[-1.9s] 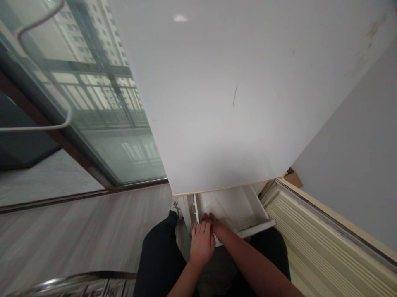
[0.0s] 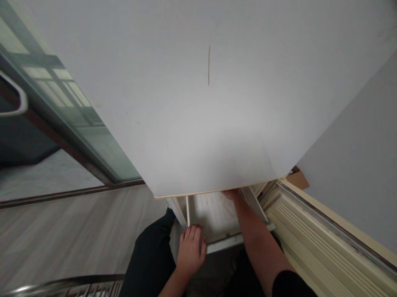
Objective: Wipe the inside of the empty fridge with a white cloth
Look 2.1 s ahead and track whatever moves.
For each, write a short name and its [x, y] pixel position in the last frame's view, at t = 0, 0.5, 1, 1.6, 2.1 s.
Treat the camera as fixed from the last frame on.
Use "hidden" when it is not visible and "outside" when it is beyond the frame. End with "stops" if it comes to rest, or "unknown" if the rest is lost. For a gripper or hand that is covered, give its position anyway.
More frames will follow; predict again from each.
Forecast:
white cloth: hidden hidden [235, 200] [207, 203] [229, 199]

